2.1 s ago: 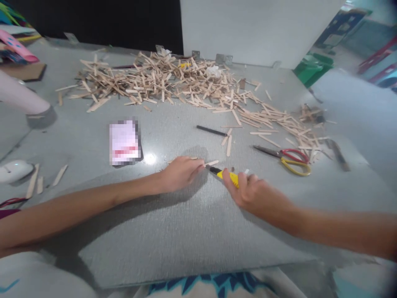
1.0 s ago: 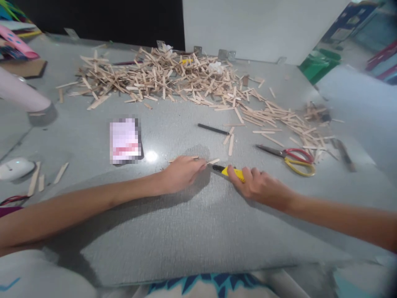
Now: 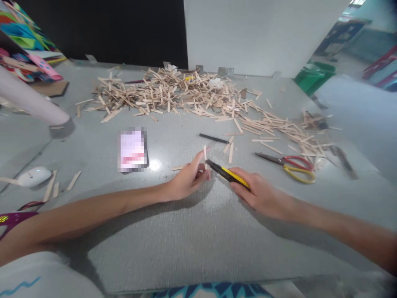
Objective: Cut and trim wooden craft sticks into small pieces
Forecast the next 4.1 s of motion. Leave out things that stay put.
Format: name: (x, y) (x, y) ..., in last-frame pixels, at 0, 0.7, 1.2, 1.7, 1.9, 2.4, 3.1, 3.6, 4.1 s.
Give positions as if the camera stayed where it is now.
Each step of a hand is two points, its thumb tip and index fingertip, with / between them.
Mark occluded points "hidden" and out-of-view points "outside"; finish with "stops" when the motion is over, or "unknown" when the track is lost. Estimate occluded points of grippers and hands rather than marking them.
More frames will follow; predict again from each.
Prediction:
yellow and black utility knife: (233, 176) (240, 186) (292, 143) (257, 178) (245, 186) (235, 185) (235, 186) (235, 185) (237, 182)
wooden craft stick: (205, 157) (210, 176) (201, 171) (213, 174) stops
left hand: (212, 173)/(212, 151) (221, 186)/(214, 175) (212, 170)/(203, 166) (213, 166)/(209, 172) (210, 169)/(205, 179) (209, 170)/(204, 183) stops
right hand: (229, 182)/(224, 182) (236, 189)/(247, 198) (281, 149)/(292, 163) (255, 185)/(247, 176) (248, 191)/(236, 179) (248, 187)/(232, 178) (250, 188)/(234, 178) (250, 187)/(233, 178) (249, 183)/(236, 178)

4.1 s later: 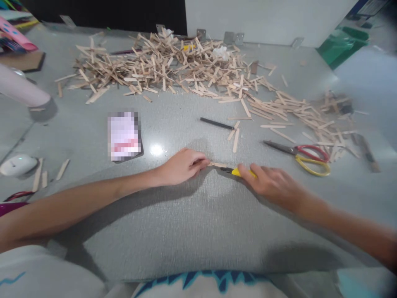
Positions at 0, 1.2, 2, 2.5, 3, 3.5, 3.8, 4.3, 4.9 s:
wooden craft stick: (217, 165) (216, 168) (216, 168) (218, 168) (218, 168) (219, 166) (217, 166) (217, 165) (208, 151)
left hand: (210, 162)/(201, 174) (209, 168)/(198, 176) (208, 168)/(199, 176) (209, 168)/(199, 177) (208, 167)/(199, 176) (207, 168)/(200, 177) (207, 167)/(201, 176) (207, 167)/(200, 176) (211, 156)/(207, 162)
right hand: (254, 174)/(239, 168) (247, 172)/(244, 169) (248, 170)/(244, 170) (253, 170)/(244, 169) (253, 168)/(243, 167) (253, 171)/(241, 170) (252, 171)/(240, 170) (252, 174)/(240, 173) (239, 174)/(241, 175)

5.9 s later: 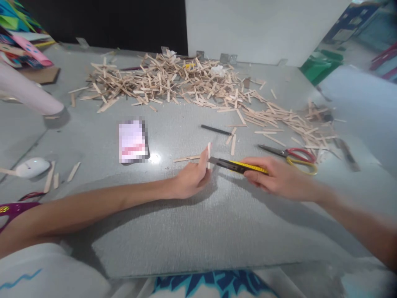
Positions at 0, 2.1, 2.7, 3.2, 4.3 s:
yellow and black utility knife: (244, 166) (258, 196) (254, 196) (286, 165) (268, 171)
wooden craft stick: (209, 155) (219, 181) (220, 181) (207, 170) (221, 144)
left hand: (210, 174)/(212, 144) (233, 199)/(223, 180) (235, 200)/(222, 178) (227, 186)/(212, 169) (209, 146)/(215, 140)
right hand: (240, 173)/(249, 182) (253, 196)/(255, 201) (255, 198)/(253, 205) (272, 170)/(265, 171) (293, 160)/(292, 160)

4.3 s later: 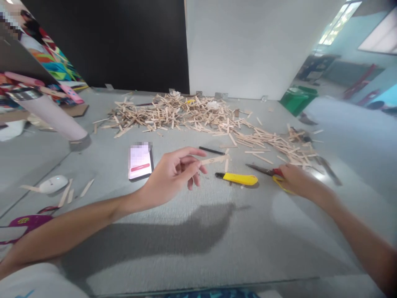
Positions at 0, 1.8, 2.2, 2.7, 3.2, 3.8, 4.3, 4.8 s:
red and yellow handled scissors: (274, 172) hidden (222, 166) (222, 169) (224, 172) (222, 167) stops
wooden craft stick: (212, 161) (220, 152) (217, 148) (221, 158) stops
left hand: (203, 162)/(208, 158) (217, 159)/(216, 169) (214, 148)/(213, 167) (218, 160)/(217, 179) (218, 163)/(214, 185) (216, 163)/(213, 185) (218, 163)/(209, 184) (219, 162)/(215, 184)

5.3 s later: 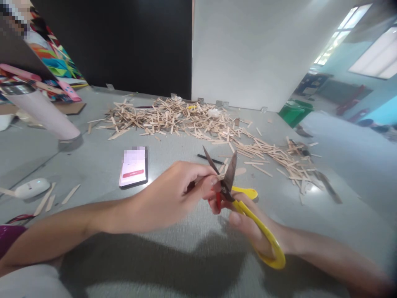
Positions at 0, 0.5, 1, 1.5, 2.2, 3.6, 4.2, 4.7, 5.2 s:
wooden craft stick: (223, 176) (223, 176) (224, 177) (224, 180) (224, 181) (225, 180) (224, 175) (211, 129) (224, 174)
left hand: (219, 178)/(216, 205) (219, 177)/(216, 202) (218, 180)/(213, 205) (220, 182)/(216, 205) (224, 183)/(220, 207) (221, 181)/(220, 201) (223, 174)/(218, 201) (200, 153)/(205, 166) (220, 176)/(213, 204)
right hand: (227, 217)/(207, 201) (225, 219)/(207, 200) (226, 219)/(208, 201) (222, 217)/(210, 205) (217, 206)/(215, 217) (217, 206)/(221, 220) (220, 207)/(213, 214) (231, 214)/(208, 205) (231, 221)/(208, 206)

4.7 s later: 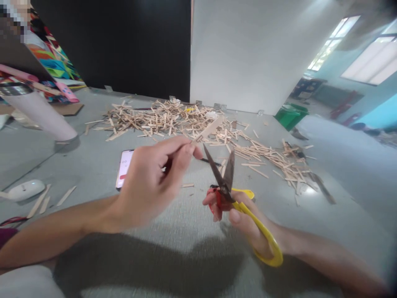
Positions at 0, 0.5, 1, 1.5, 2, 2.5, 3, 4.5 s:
red and yellow handled scissors: (225, 193) (226, 194) (226, 194) (225, 196) (225, 195) (225, 195) (225, 195) (232, 197)
wooden craft stick: (208, 131) (221, 174) (223, 177) (222, 180) (223, 182) (222, 181) (221, 180) (205, 150)
left hand: (198, 154)/(203, 167) (217, 176)/(210, 204) (218, 179)/(212, 206) (219, 184)/(215, 208) (221, 185)/(213, 211) (217, 185)/(215, 208) (216, 183)/(212, 206) (195, 157)/(202, 170)
right hand: (227, 213)/(205, 205) (227, 220)/(206, 207) (228, 219)/(205, 204) (220, 212)/(208, 206) (216, 207)/(213, 215) (215, 206)/(217, 223) (214, 204)/(217, 223) (226, 206)/(235, 226)

